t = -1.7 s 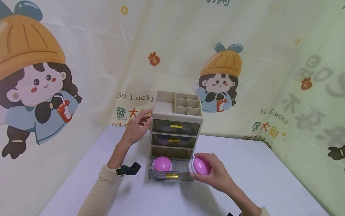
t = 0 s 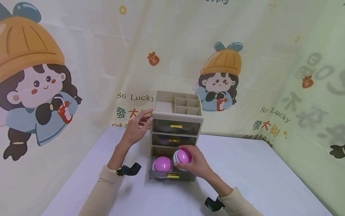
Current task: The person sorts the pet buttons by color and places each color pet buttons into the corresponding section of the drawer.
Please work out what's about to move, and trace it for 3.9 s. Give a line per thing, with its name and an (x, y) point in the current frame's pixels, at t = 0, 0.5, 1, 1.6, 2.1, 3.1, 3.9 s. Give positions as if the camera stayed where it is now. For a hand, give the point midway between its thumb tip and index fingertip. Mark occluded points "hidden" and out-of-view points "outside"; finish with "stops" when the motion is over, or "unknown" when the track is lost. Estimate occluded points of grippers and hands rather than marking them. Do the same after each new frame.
translucent drawer with yellow handle: (172, 172) (172, 172) (172, 172) (172, 172) (172, 172) (173, 172) (172, 158)
right hand: (176, 158) (175, 161) (177, 159) (169, 175) (167, 187) (170, 178) (170, 161)

